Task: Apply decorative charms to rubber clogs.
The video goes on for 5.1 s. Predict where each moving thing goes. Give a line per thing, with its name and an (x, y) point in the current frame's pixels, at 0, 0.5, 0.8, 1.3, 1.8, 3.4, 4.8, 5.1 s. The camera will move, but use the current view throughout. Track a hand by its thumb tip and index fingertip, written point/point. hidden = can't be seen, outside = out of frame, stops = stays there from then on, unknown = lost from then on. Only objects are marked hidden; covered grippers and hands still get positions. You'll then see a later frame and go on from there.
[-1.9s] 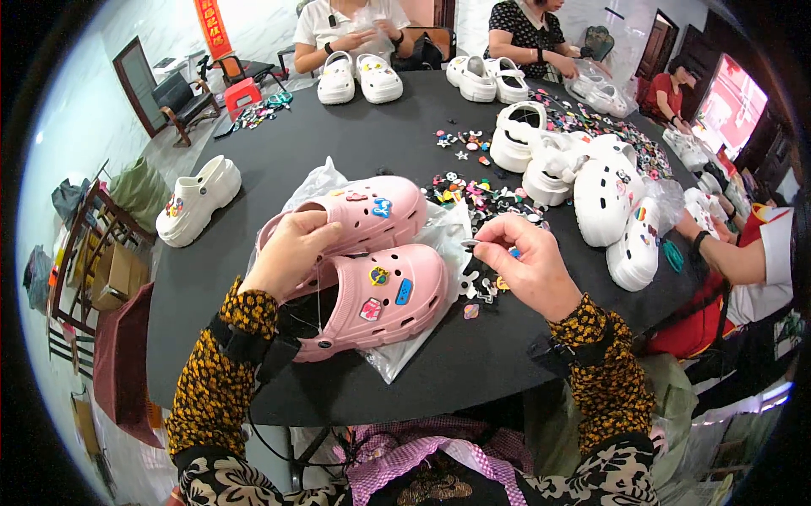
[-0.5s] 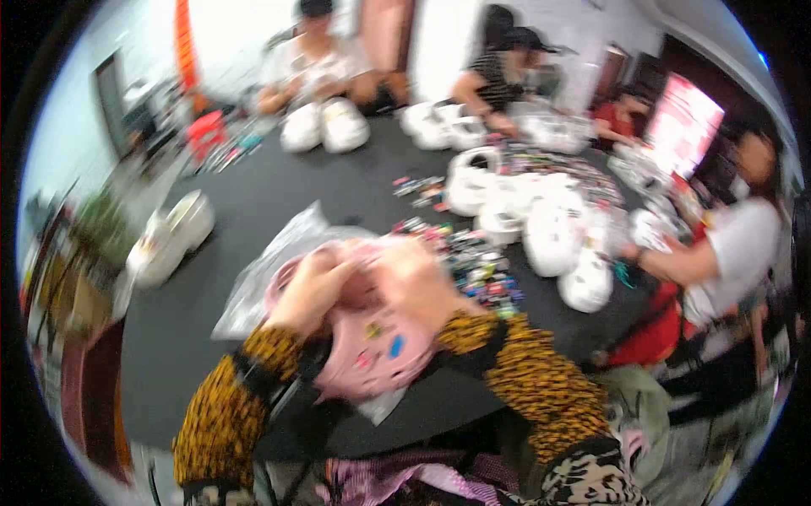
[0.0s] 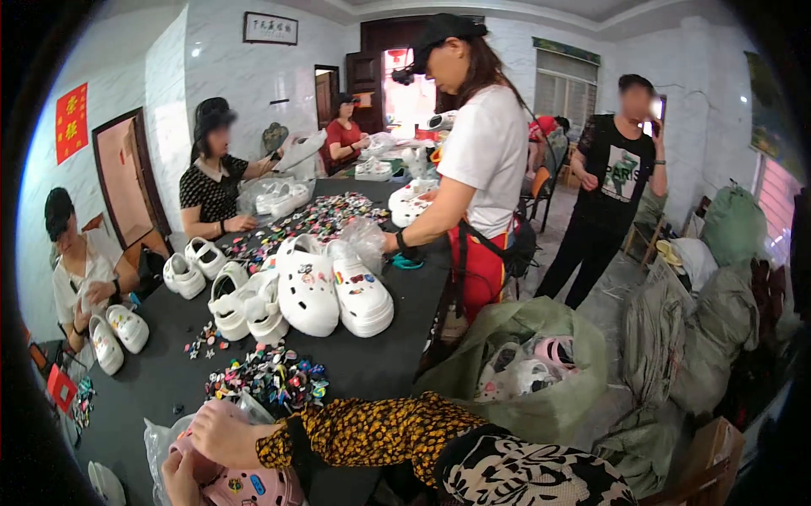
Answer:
pink clog with blue butterfly charm: (209, 424) (208, 427) (197, 447) (208, 485) (207, 488) (203, 498) (197, 465) (224, 487)
pink clog with blue bar charm: (250, 486) (250, 486) (250, 486) (250, 486) (250, 486) (250, 486) (268, 503) outside
round red and white charm: hidden hidden hidden (216, 479) (219, 480) (255, 452) stops
white printed slipper bag: (165, 443) (165, 443) (165, 443) (165, 443) (165, 443) (165, 443) outside hidden
left hand: (186, 451)/(194, 447) (178, 454)/(187, 449) (187, 464)/(197, 464) (197, 492)/(210, 494) (205, 494)/(217, 503) outside unknown
right hand: (208, 448)/(204, 438) (212, 463)/(201, 446) (217, 474)/(209, 461) (235, 499)/(210, 489) (237, 504)/(216, 492) (227, 477)/(214, 473) outside/(234, 496) outside

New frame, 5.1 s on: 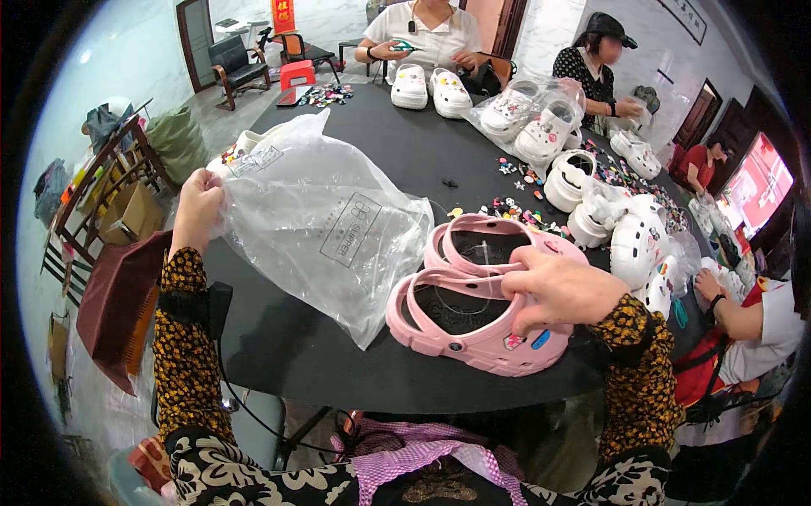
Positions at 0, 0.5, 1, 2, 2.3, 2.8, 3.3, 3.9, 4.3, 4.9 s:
pink clog with blue butterfly charm: (501, 247) (525, 256) stops
white printed slipper bag: (323, 221) (366, 136) (522, 127) (645, 233) (607, 250) (614, 234) (669, 269) (678, 266) (679, 242) (649, 201)
left hand: (217, 192)/(222, 182) (227, 95)/(241, 58) (486, 206)/(397, 9) (546, 138)/(557, 123) (528, 134)/(539, 157) (586, 201)/(576, 161) (657, 205)/(684, 157) (687, 239)/(713, 238) (640, 316)/(691, 261) (652, 210)/(643, 200)
right hand: (521, 332)/(517, 299) (502, 176)/(509, 113) (616, 166)/(611, 151) (735, 257)/(742, 247) (698, 297)/(692, 296) (683, 298)/(680, 278) (706, 325)/(717, 223) (683, 275)/(686, 235) (712, 251)/(703, 228) (656, 281)/(670, 249)

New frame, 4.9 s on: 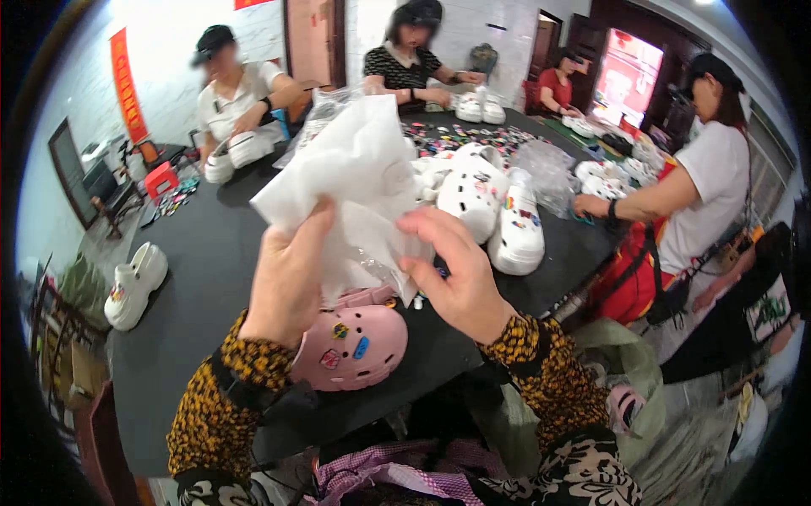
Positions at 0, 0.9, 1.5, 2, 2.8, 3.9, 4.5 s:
pink clog with blue butterfly charm: (361, 299) (361, 299) (334, 301) (316, 302) (339, 280) (341, 287) (345, 272)
white printed slipper bag: (355, 190) (412, 270) (365, 272) (282, 290) (280, 301) (276, 278) (292, 251)
left hand: (332, 207)/(341, 196) (385, 280)/(403, 257) (322, 314)/(329, 273) (254, 304)/(252, 290) (286, 298)/(299, 299) (277, 315)/(282, 292) (307, 296)/(310, 284)
right hand: (404, 265)/(405, 221) (397, 310)/(394, 267) (383, 295)/(383, 233) (378, 295)/(366, 275) (403, 274)/(397, 245) (397, 288)/(391, 257) (402, 286)/(399, 247)

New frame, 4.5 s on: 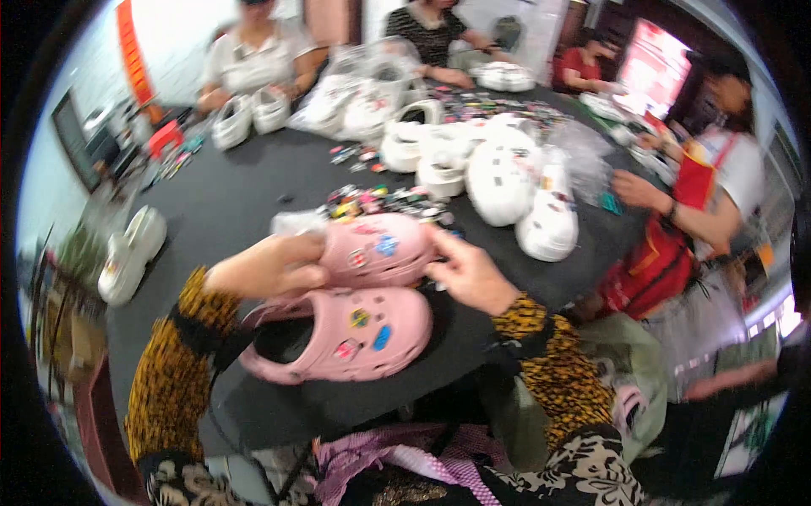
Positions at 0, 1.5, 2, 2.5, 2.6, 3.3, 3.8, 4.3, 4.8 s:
pink clog with blue butterfly charm: (361, 250) (352, 241) (361, 198) (397, 195) (409, 192) (510, 150) (513, 152) (496, 170) (496, 170)
pink clog with blue bar charm: (342, 334) (341, 326) (350, 292) (384, 286) (396, 283) (523, 215) (544, 197) (541, 179) (545, 181)
round red and white charm: (357, 259) (357, 259) (365, 215) (410, 211) (422, 207) hidden hidden hidden hidden
white printed slipper bag: (299, 225) (300, 248) (303, 199) (354, 186) (369, 181) (495, 149) (499, 164) (497, 158) (497, 158)
white clog with charms: (502, 175) (502, 175) (502, 175) (522, 153) (536, 151) (575, 137) hidden hidden hidden
white clog with rainbow charm: (547, 209) (547, 209) (547, 209) (561, 192) (572, 188) (596, 193) stops
left hand: (317, 281)/(320, 265) (286, 311)/(289, 299) (293, 282)/(292, 264) (345, 265)/(343, 246) (363, 257)/(361, 239) (507, 190)/(501, 185) (528, 212)/(516, 193) (501, 244)/(495, 222) (276, 286)/(283, 283)
right hand: (425, 268)/(423, 224) (477, 278)/(471, 253) (502, 264)/(501, 236) (496, 206)/(501, 183) (510, 196)/(518, 174) (605, 216)/(606, 197) (559, 248)/(578, 210) (552, 219)/(564, 186) (551, 238)/(551, 216)

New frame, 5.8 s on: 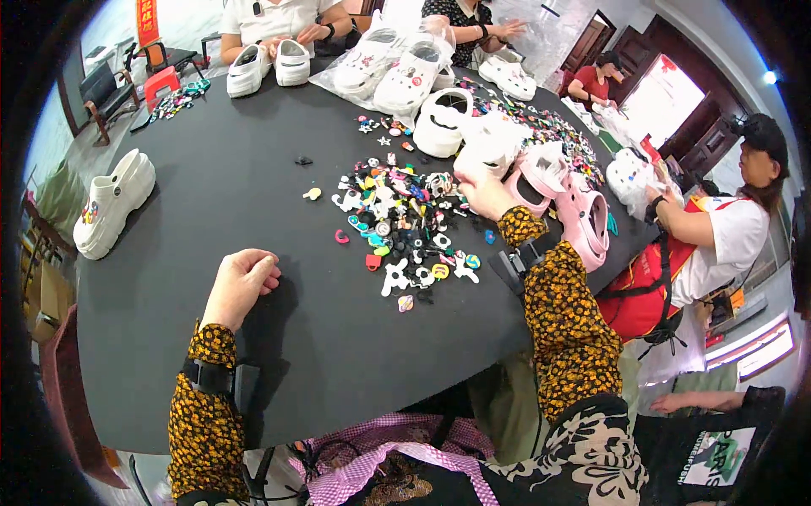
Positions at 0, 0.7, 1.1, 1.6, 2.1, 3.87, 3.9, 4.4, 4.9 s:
pair of pink clogs with colorful charms: hidden hidden hidden hidden hidden (675, 353) (678, 347) (510, 225) (272, 322)
clear plastic bag: hidden hidden hidden hidden hidden (703, 337) (704, 327) (547, 131) (308, 349)
left hand: (271, 256)/(277, 262) (269, 259)/(276, 265) (269, 255)/(276, 262) (270, 257)/(278, 263) (280, 237)/(282, 238) (294, 255)/(295, 255) (294, 264)/(297, 264) (394, 473)/(421, 325) outside/(394, 488)
right hand: (461, 186)/(454, 171) (441, 179)/(431, 169) (423, 152)/(407, 139) (439, 154)/(415, 147) (600, 302)/(593, 294) (756, 297)/(756, 290) (758, 281)/(758, 273) unknown

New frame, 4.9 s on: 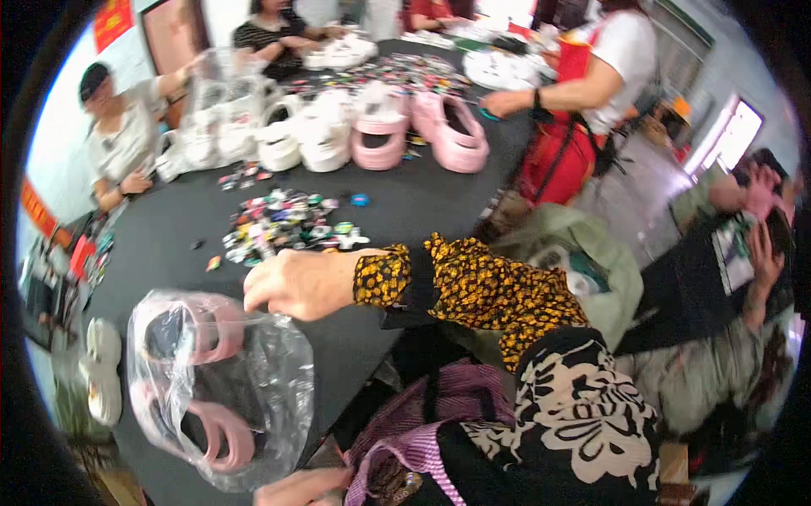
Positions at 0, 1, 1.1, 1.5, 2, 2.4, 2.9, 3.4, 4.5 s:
pair of pink clogs with colorful charms: (190, 377) (198, 410) (198, 420) (188, 437) (201, 459) (207, 469) (238, 432) (311, 389) (217, 398)
clear plastic bag: (222, 386) (230, 418) (229, 427) (213, 442) (221, 463) (227, 470) (209, 447) (233, 389) (152, 408)
left hand: (321, 495)/(334, 473) (167, 443)/(148, 428) (170, 459)/(148, 444) (226, 480)/(204, 472) (196, 496)/(185, 491) (228, 505)/(206, 492) (172, 476)/(165, 463) (203, 409)/(173, 378) (194, 446)/(190, 424)
right hand: (279, 307)/(260, 307) (309, 314)/(284, 326) (293, 382)/(271, 393) (241, 407)/(206, 409) (223, 405)/(199, 409) (248, 479)/(228, 474) (247, 427)/(250, 410) (317, 363)/(344, 336) (215, 413)/(221, 388)

